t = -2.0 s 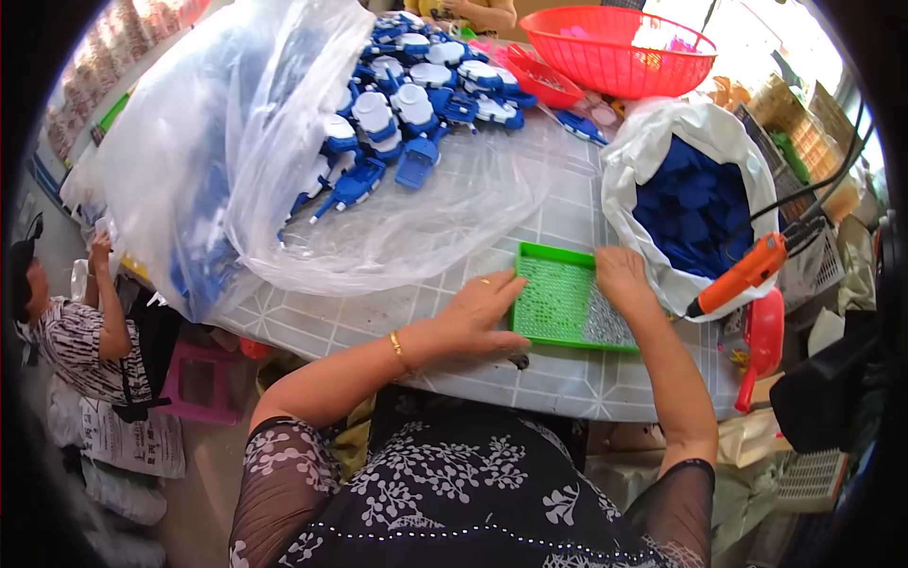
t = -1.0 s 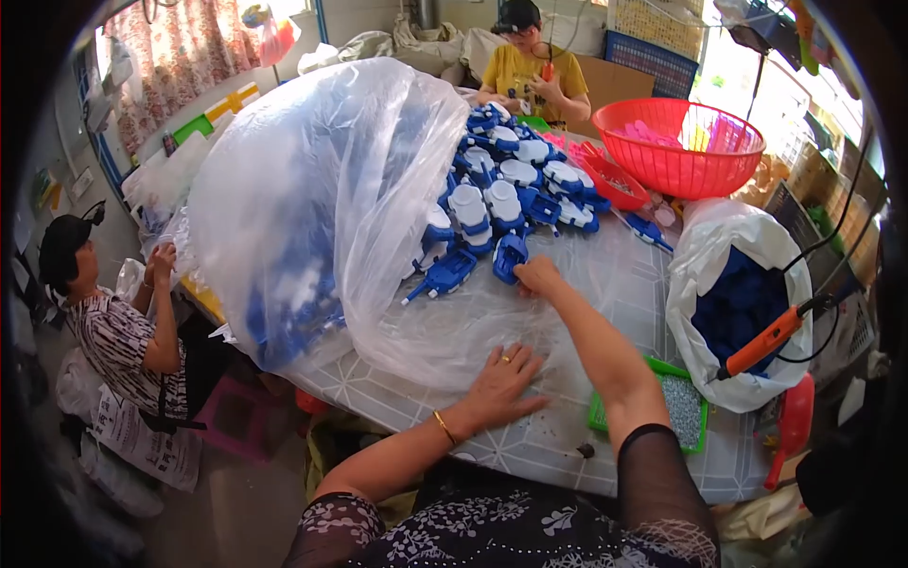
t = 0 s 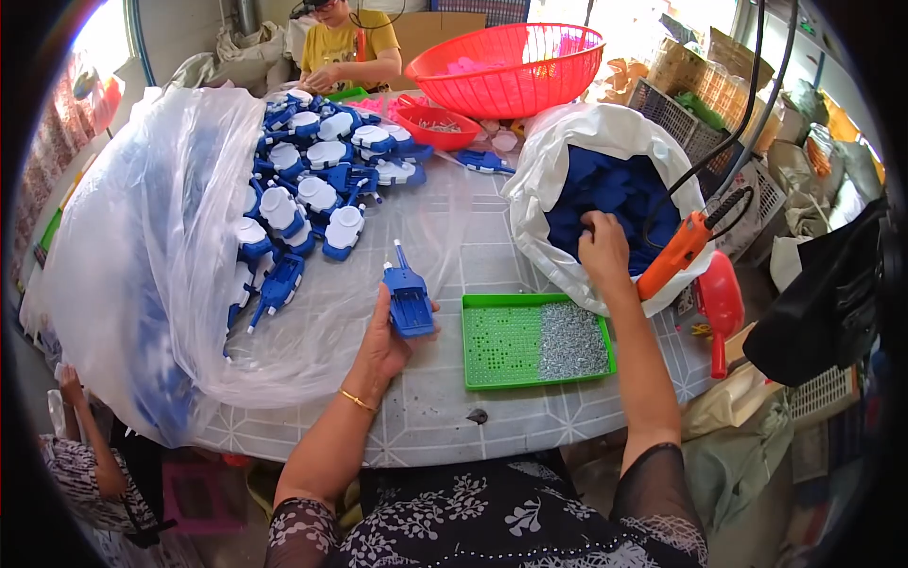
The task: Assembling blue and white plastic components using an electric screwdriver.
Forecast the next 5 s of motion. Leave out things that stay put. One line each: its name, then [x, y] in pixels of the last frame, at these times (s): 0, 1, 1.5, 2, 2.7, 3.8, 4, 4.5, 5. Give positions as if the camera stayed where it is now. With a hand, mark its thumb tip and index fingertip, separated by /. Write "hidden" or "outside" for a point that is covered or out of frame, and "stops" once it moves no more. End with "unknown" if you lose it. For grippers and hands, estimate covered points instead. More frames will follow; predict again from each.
blue and white toy walkie-talkie: [407, 300] [410, 300] [410, 304] [410, 305] [418, 314] [419, 318] [409, 319] [410, 300] [415, 302]
blue plastic battery cover: hidden hidden hidden [588, 212] [459, 294] [426, 348] [420, 357] [435, 320] [434, 319]
left hand: [378, 284]/[419, 290] [389, 283]/[429, 287] [390, 288]/[426, 291] [393, 294]/[426, 291] [437, 311]/[440, 299] [408, 304]/[438, 307] [381, 296]/[426, 302] [378, 295]/[410, 288] [397, 307]/[407, 285]
right hand: [583, 226]/[584, 218] [566, 235]/[574, 224] [551, 234]/[567, 228] [603, 215]/[606, 202] [477, 289]/[476, 268] [456, 369]/[453, 347] [451, 380]/[445, 354] [448, 356]/[453, 311] [446, 353]/[450, 308]

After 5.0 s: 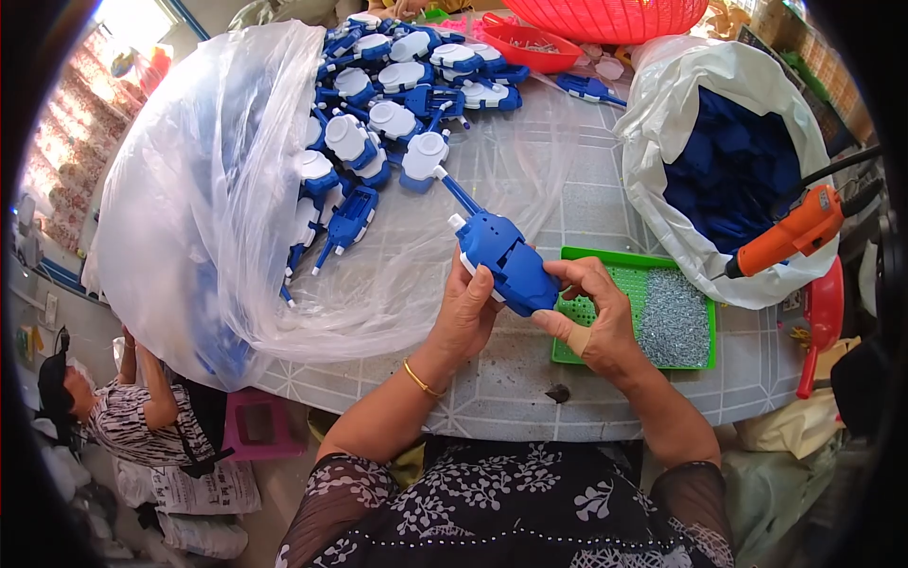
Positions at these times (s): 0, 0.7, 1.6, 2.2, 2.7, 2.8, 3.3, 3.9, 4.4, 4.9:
green screw tray: [638, 310] [638, 310] [638, 310] [642, 312] [693, 321] stops
orange electric screwdriver: [787, 234] [787, 234] [787, 234] [787, 234] [787, 234] [787, 234] [792, 235] [750, 269] [744, 274] [752, 269]
blue and white toy walkie-talkie: [504, 261] [505, 264] [494, 311] [509, 308] [560, 325] [566, 327] [571, 317] stops
blue plastic battery cover: [526, 278] [525, 277] [516, 311] [531, 309] [581, 329] [586, 332] [591, 321] [586, 324] [585, 320] [586, 315]
left hand: [481, 265]/[496, 231] [493, 278]/[485, 232] [505, 343]/[501, 285] [522, 339]/[520, 287] [562, 359]/[574, 304] [568, 364]/[580, 308] [573, 352]/[586, 297] [568, 356]/[581, 298] [567, 352]/[577, 295] [575, 347]/[579, 289]
right hand: [536, 322]/[547, 267] [537, 321]/[548, 270] [540, 337]/[530, 293] [559, 363]/[578, 366] [633, 364]/[654, 370] [639, 366]/[657, 371] [765, 239]/[769, 210] [703, 258]/[712, 255] [705, 258]/[711, 266] [718, 256]/[728, 256]

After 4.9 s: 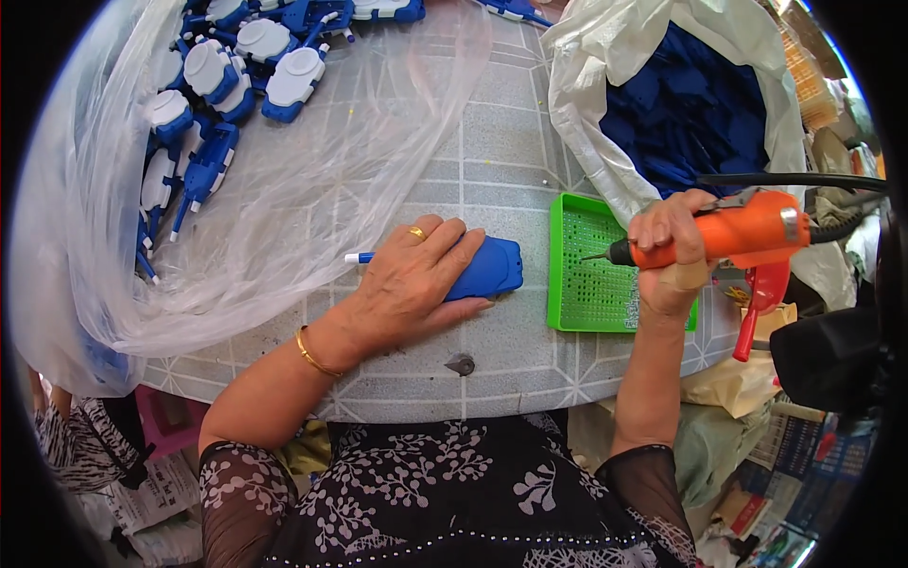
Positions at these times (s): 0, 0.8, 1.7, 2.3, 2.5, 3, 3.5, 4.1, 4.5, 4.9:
orange electric screwdriver: [717, 231] [689, 227] [664, 228] [731, 202] [702, 186] [763, 224] stops
blue and white toy walkie-talkie: [465, 267] [465, 268] [461, 270] [221, 434] [255, 424] hidden hidden hidden hidden hidden
blue and white toy walkie-talkie: [294, 82] [294, 82] [294, 82] [294, 82] [294, 82] [294, 82] [286, 105] [405, 180] [432, 203] [435, 216]
blue plastic battery cover: [492, 267] [492, 267] [488, 271] [237, 428] hidden hidden hidden hidden hidden [518, 201]
left hand: [479, 306]/[482, 234] [482, 306]/[484, 237] [484, 309]/[488, 238] [253, 452]/[224, 404] [261, 420]/[247, 407] [280, 445]/[271, 420] [264, 304]/[203, 218] [349, 145]/[432, 153] [389, 181]/[441, 171] [406, 196]/[454, 184]
right hand: [675, 209]/[685, 209] [628, 207]/[646, 198] [575, 218]/[595, 240] [700, 177]/[704, 179] [668, 165]/[666, 159] [341, 95]/[352, 71] [277, 108]/[301, 91] [628, 98]/[640, 102] [618, 109]/[640, 95] [553, 204]/[536, 154]

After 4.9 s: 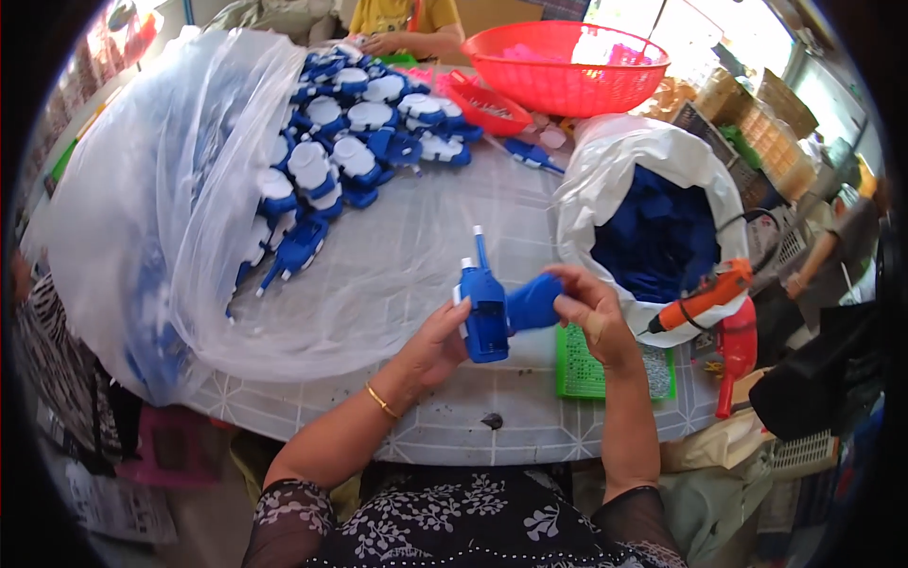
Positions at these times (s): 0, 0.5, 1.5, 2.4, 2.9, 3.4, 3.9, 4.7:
orange electric screwdriver: [702, 298] [702, 298] [702, 298] [702, 298] [695, 280] [688, 285] [678, 302] [653, 304]
blue and white toy walkie-talkie: [482, 312] [468, 300] [471, 291] [505, 347] stops
blue plastic battery cover: [535, 302] [488, 310] [476, 307] [513, 350] stops
left hand: [466, 297]/[491, 294] [468, 299]/[481, 279] [473, 320]/[451, 273] [504, 380]/[500, 342] [505, 382]/[510, 340] [504, 388]/[513, 334] stops
right hand: [555, 303]/[546, 274] [483, 332]/[501, 286] [479, 342]/[490, 294] [692, 343]/[716, 334] [653, 286]/[660, 261] [654, 301]/[648, 257] [659, 319]/[659, 291] [624, 308]/[630, 304]

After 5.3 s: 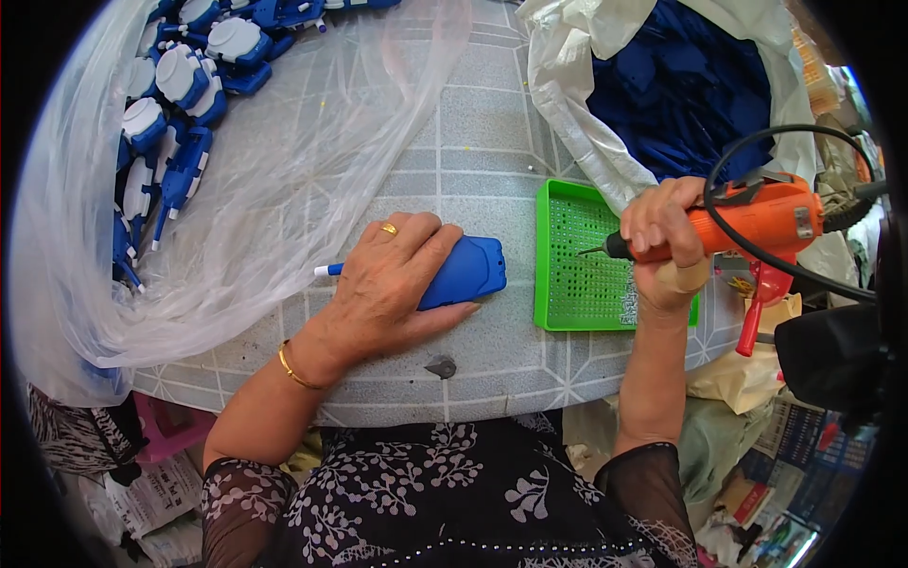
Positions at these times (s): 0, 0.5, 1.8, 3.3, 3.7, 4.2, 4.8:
orange electric screwdriver: [721, 224] [707, 249] [663, 220] [784, 212] stops
blue and white toy walkie-talkie: [184, 168] [184, 168] [184, 168] [224, 138] [373, 187] [439, 256] [444, 285]
left hand: [458, 310]/[460, 233] [462, 305]/[460, 236] [472, 307]/[475, 238] [227, 415]/[158, 351] [352, 248]/[297, 164] [375, 282]/[391, 227] [417, 329]/[452, 258]
right hand: [668, 205]/[674, 209] [646, 237]/[652, 223] [543, 224]/[562, 202] [259, 106]/[267, 90] [439, 159]/[440, 129] [599, 122]/[594, 97] [610, 169]/[593, 135]

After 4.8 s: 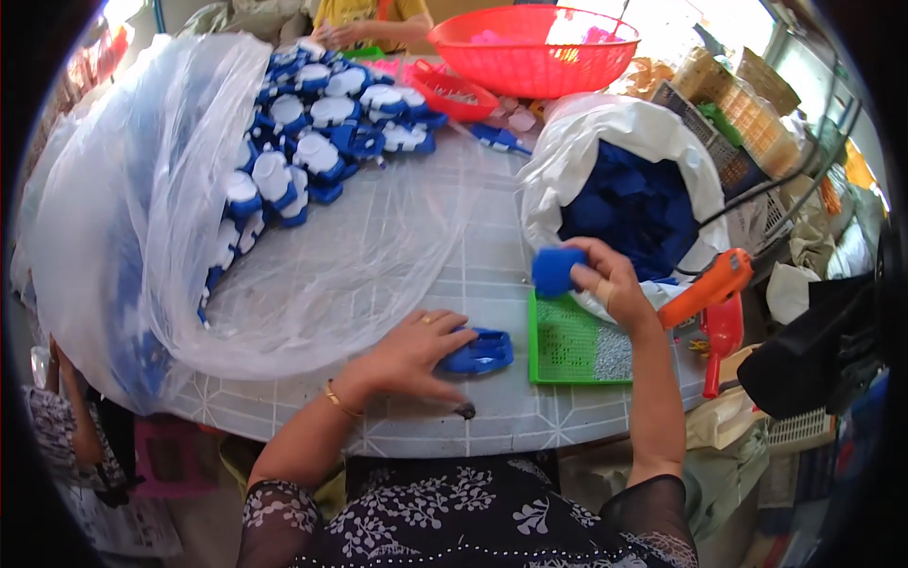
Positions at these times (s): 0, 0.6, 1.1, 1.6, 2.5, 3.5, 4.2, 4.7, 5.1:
orange electric screwdriver: [704, 291] [704, 291] [704, 291] [704, 291] [704, 291] [704, 291] [704, 291] [704, 291] [665, 245]
blue plastic battery cover: [558, 270] [497, 326] [498, 347] [474, 320] [491, 350] stops
left hand: [448, 384]/[475, 334] [469, 377]/[479, 333] [469, 380]/[474, 330] [468, 349]/[461, 337] [466, 380]/[474, 323] [468, 376]/[474, 327] stops
right hand: [573, 272]/[563, 252] [491, 331]/[496, 300] [491, 348]/[480, 318] [490, 309]/[482, 280] [498, 376]/[505, 334] [504, 378]/[502, 339] [504, 379]/[494, 336] [577, 333]/[597, 307] [633, 256]/[637, 233]

